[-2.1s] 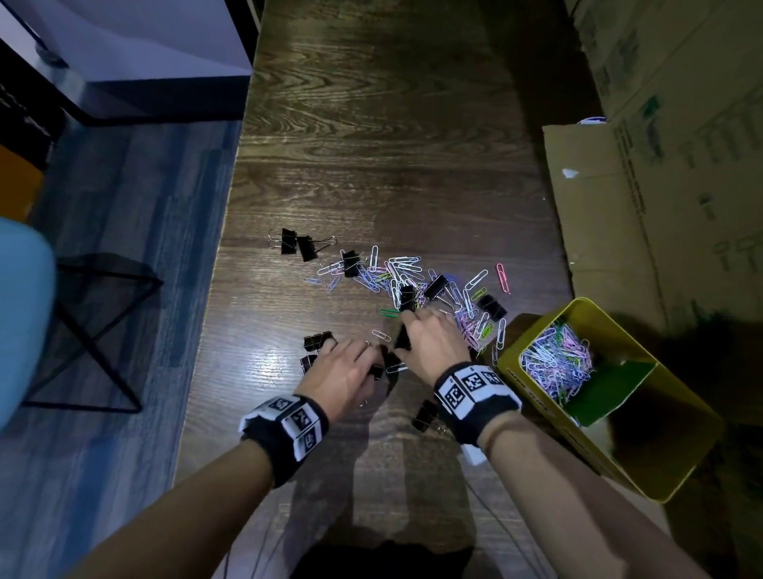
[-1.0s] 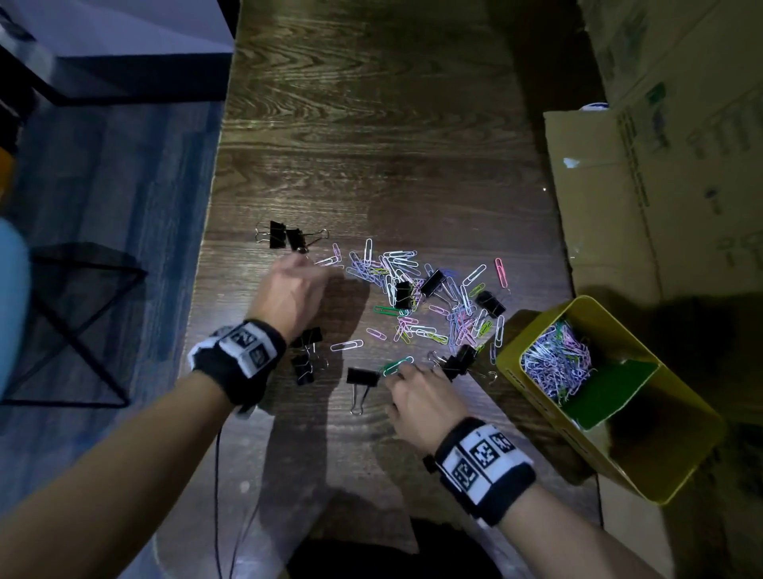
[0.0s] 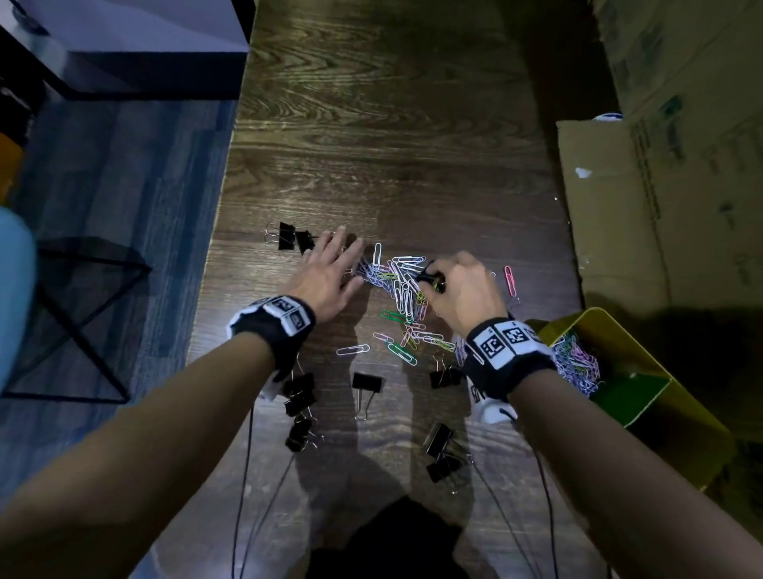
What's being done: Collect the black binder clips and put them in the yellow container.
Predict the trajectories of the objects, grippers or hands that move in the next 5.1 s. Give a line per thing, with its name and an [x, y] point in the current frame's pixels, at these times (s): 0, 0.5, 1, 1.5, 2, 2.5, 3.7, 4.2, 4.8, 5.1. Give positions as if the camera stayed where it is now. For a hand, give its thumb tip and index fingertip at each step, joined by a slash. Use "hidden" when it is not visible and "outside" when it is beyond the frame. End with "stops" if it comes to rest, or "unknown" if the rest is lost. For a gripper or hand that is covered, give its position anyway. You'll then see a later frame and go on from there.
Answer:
black binder clip: [305, 241] [337, 261] [303, 245] stops
shiny blue-black binder clip: [434, 282] [463, 279] [489, 277] stops
bunch of colored paper clips: [396, 281] [415, 290] [381, 288] [385, 312] [386, 328] [386, 306] [561, 348] [569, 370] hidden hidden
small bunch of colored paper clips: hidden hidden hidden hidden hidden hidden [448, 352] [390, 327] [383, 323] [384, 330]
left hand: [359, 280]/[358, 241] [405, 280]/[410, 247] [307, 282]/[330, 269] [356, 303]/[375, 260] [375, 343]/[381, 314] [368, 315]/[366, 299] [467, 311]/[480, 301] [357, 339]/[385, 310] [369, 348]/[378, 317] [371, 343]/[378, 324]
right hand: [422, 281]/[427, 270] [454, 288]/[463, 265] [390, 317]/[396, 268] [383, 344]/[396, 284] [399, 343]/[394, 316] [406, 307]/[405, 293] [567, 341]/[563, 317] [417, 352]/[414, 312] [405, 337]/[396, 328] [400, 341]/[396, 336]

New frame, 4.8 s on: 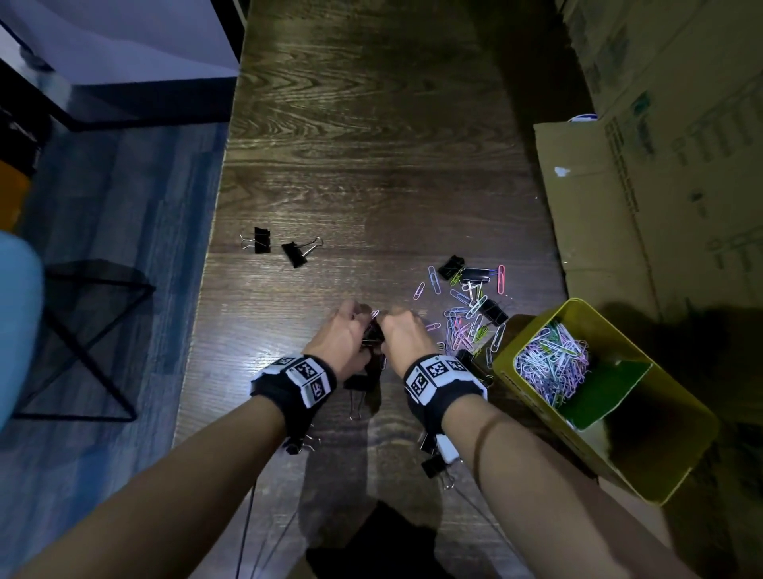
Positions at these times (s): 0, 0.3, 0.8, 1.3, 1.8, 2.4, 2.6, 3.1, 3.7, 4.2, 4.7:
yellow container: [604, 398] [604, 398] [604, 398] [604, 398] [604, 398] [604, 398] [613, 384] [649, 412] [655, 416] stops
shiny blue-black binder clip: [476, 276] [476, 276] [476, 276] [476, 276] [476, 276] [476, 276] [471, 274] [469, 271] [441, 228] [435, 230] [435, 230]
black binder clip: [451, 267] [451, 267] [451, 267] [451, 267] [448, 268] [445, 270] [444, 270] [449, 267] [402, 228] stops
black binder clip: [492, 313] [492, 313] [492, 313] [492, 313] [492, 313] [492, 313] [492, 313] [492, 313] [497, 312] [526, 308] [565, 303]
black binder clip: [437, 376] [437, 376] [437, 376] [437, 376] [437, 376] [437, 376] [437, 376] [437, 376] [437, 376] [429, 379] [421, 382]
black binder clip: [477, 368] [477, 368] [477, 368] [477, 368] [477, 368] [477, 368] [477, 368] [477, 368] [477, 368] [477, 368] [464, 383]
small bunch of colored paper clips: [373, 325] [374, 331] [378, 331] [377, 301] [594, 313] [567, 350] hidden hidden hidden hidden hidden
left hand: [361, 349]/[369, 319] [362, 344]/[369, 326] [368, 341]/[372, 321] [351, 320]/[348, 315] [567, 332]/[571, 325] [489, 276]/[504, 264] [465, 286]/[478, 261] [469, 278]/[475, 264] [458, 273]/[448, 265] [455, 394]/[459, 371] [438, 373]/[426, 369]
right hand: [394, 336]/[386, 329] [390, 341]/[386, 336] [401, 338]/[394, 335] [392, 305]/[395, 295] [606, 312]/[612, 300] [557, 349]/[562, 314] [505, 380]/[508, 332] [550, 380]/[553, 347] [507, 320]/[502, 314] [523, 316]/[535, 308] [480, 382]/[482, 357]

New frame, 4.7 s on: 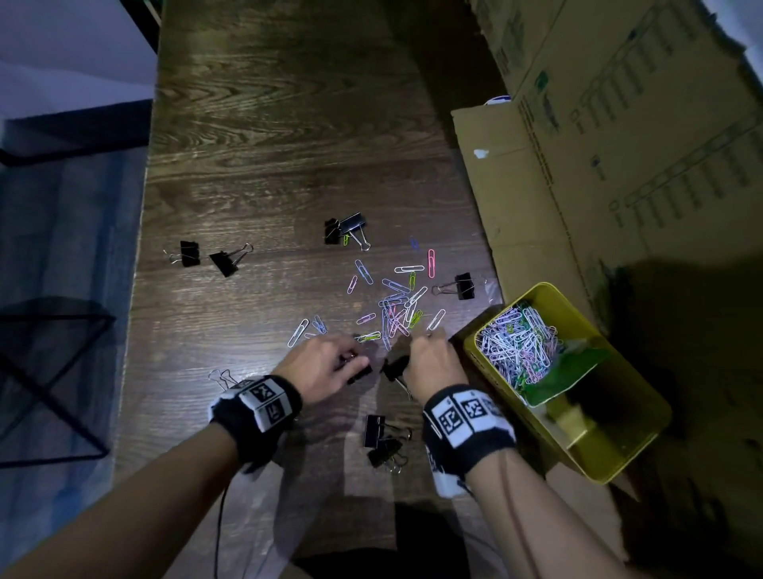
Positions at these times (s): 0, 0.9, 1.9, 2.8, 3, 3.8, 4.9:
black binder clip: [333, 232] [333, 232] [333, 232] [333, 232] [335, 235] [348, 270] [407, 235]
black binder clip: [358, 372] hidden [358, 402] stops
black binder clip: [396, 368] [402, 359] hidden [388, 389] stops
bunch of colored paper clips: [398, 310] [398, 310] [376, 307] [370, 316] [368, 315] [363, 322] [369, 322]
left hand: [368, 361]/[362, 359] [405, 367]/[404, 343] [342, 337]/[329, 310] [331, 270]/[347, 238] [327, 278]/[343, 254] [332, 279]/[335, 277] [364, 335]/[368, 294]
right hand: [413, 365]/[416, 340] [425, 365]/[416, 359] [381, 326]/[401, 297] [389, 278]/[407, 246] [380, 308]/[397, 275] [363, 265]/[355, 263] [364, 348]/[386, 295]

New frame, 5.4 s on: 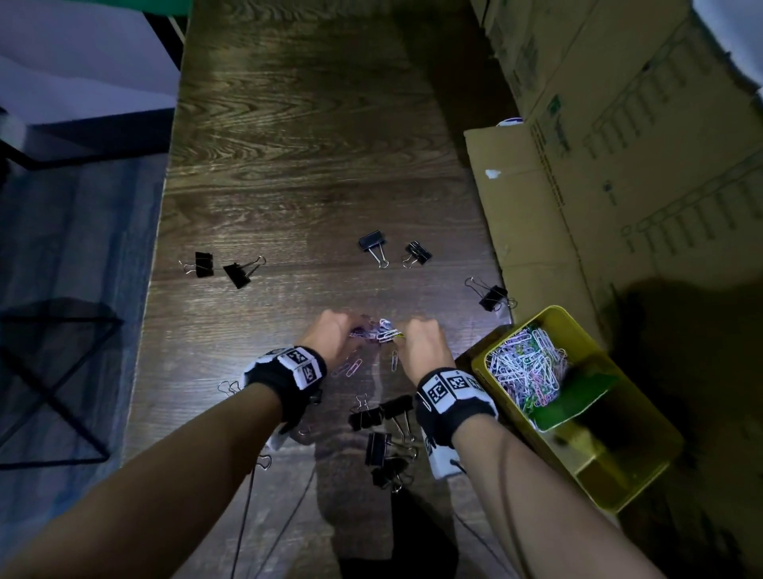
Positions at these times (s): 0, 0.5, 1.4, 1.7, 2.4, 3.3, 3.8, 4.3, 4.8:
bunch of colored paper clips: [379, 332] [404, 309] [511, 349] [529, 368] hidden hidden hidden hidden hidden
small bunch of pink and white paper clips: hidden [382, 330] [382, 330] [371, 329] [367, 339] [367, 335] [372, 333] [531, 323] [540, 347]
left hand: [367, 339]/[368, 324] [380, 315]/[381, 302] [401, 303]/[422, 287] [355, 328]/[376, 301] [352, 355]/[362, 346] [351, 349]/[359, 328] [350, 343]/[349, 342] [506, 346]/[508, 345] [534, 368]/[536, 356]
right hand: [406, 343]/[405, 339] [440, 317]/[449, 298] [510, 340]/[503, 318] [405, 358]/[398, 304] [376, 346]/[374, 328] [385, 349]/[375, 330] [385, 338]/[387, 334] [539, 328]/[543, 330] [545, 365]/[561, 343]

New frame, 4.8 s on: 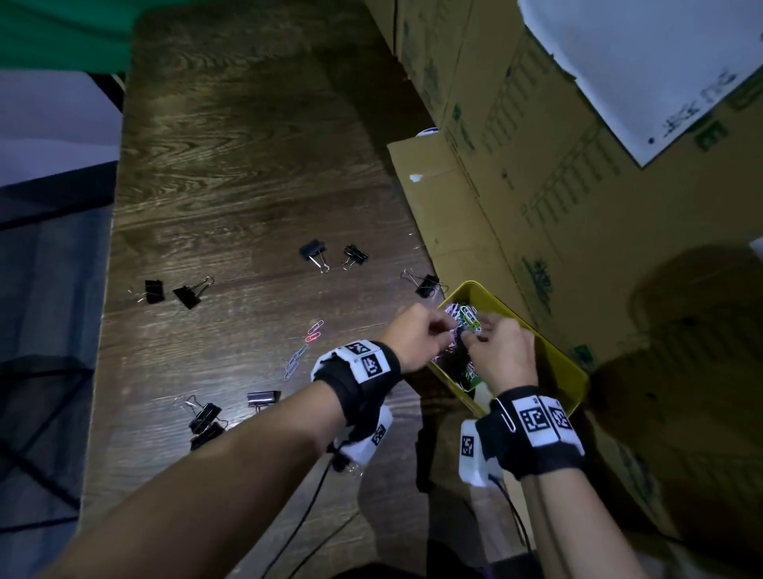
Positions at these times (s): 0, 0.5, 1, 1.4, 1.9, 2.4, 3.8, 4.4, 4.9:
yellow container: [507, 356] [507, 356] [507, 356] [507, 356] [507, 356] [507, 356] [507, 356] [449, 348] [373, 339]
small bunch of pink and white paper clips: [463, 320] [454, 338] hidden hidden hidden hidden hidden hidden hidden
few pink and blue paper clips: [305, 345] [305, 345] [305, 345] [292, 335] [290, 338] hidden [443, 323] hidden hidden
left hand: [453, 336]/[456, 326] [291, 361]/[292, 351] [292, 369]/[306, 356] [294, 362]/[296, 355] [297, 366]/[294, 360] [293, 370]/[293, 367] [444, 340]/[441, 332] [390, 370]/[389, 377] [253, 349]/[258, 345]
right hand: [465, 333]/[479, 313] [342, 355]/[333, 346] [333, 354]/[327, 352] [325, 335]/[317, 336] [325, 333]/[316, 335] [320, 348]/[314, 344] [464, 324]/[466, 326] [410, 372]/[394, 366] [317, 373]/[301, 368]

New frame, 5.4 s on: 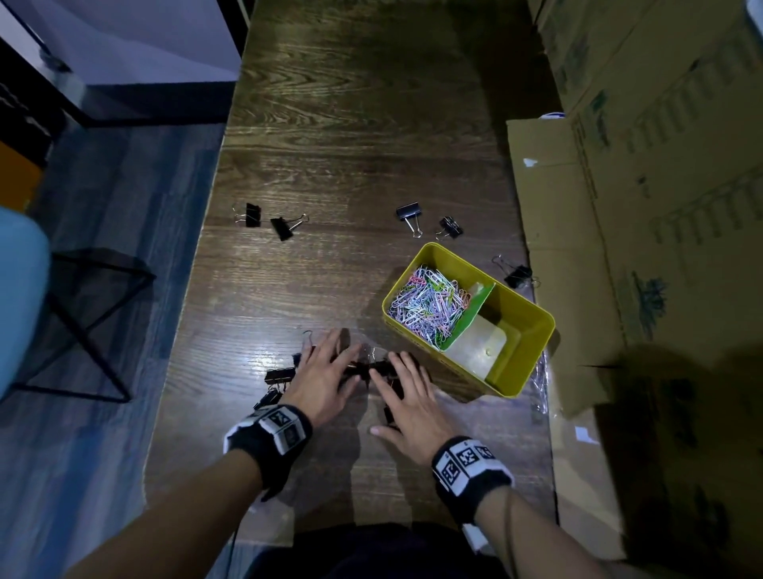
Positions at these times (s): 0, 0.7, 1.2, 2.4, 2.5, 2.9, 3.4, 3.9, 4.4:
black binder clip: [338, 354] [337, 367] [325, 332] hidden hidden hidden hidden hidden hidden
black binder clip: [358, 370] [351, 372] [339, 346] hidden hidden hidden hidden hidden hidden
black binder clip: [381, 369] [369, 378] [367, 350] hidden hidden hidden hidden hidden hidden
bunch of black binder clips: [277, 384] [277, 384] [277, 384] [277, 384] [277, 384] [277, 384] [307, 386] [341, 358] [476, 325]
pair of black binder clips: [396, 413] [396, 413] [396, 413] [396, 413] [396, 413] [385, 424] [373, 381] [419, 352] [532, 329]
left hand: [360, 375]/[361, 344] [342, 380]/[337, 360] [326, 339]/[312, 334] [498, 321]/[503, 317] [459, 319]/[462, 319] [298, 386]/[302, 345] [306, 406]/[316, 381] [343, 357]/[348, 339] [493, 308]/[498, 299]
right hand: [371, 427]/[375, 366] [365, 381]/[375, 365] [363, 361]/[372, 363] [501, 307]/[509, 289] [473, 319]/[481, 297] [396, 465]/[364, 400] [366, 391]/[364, 372] [403, 342]/[396, 323] [536, 296]/[531, 282]

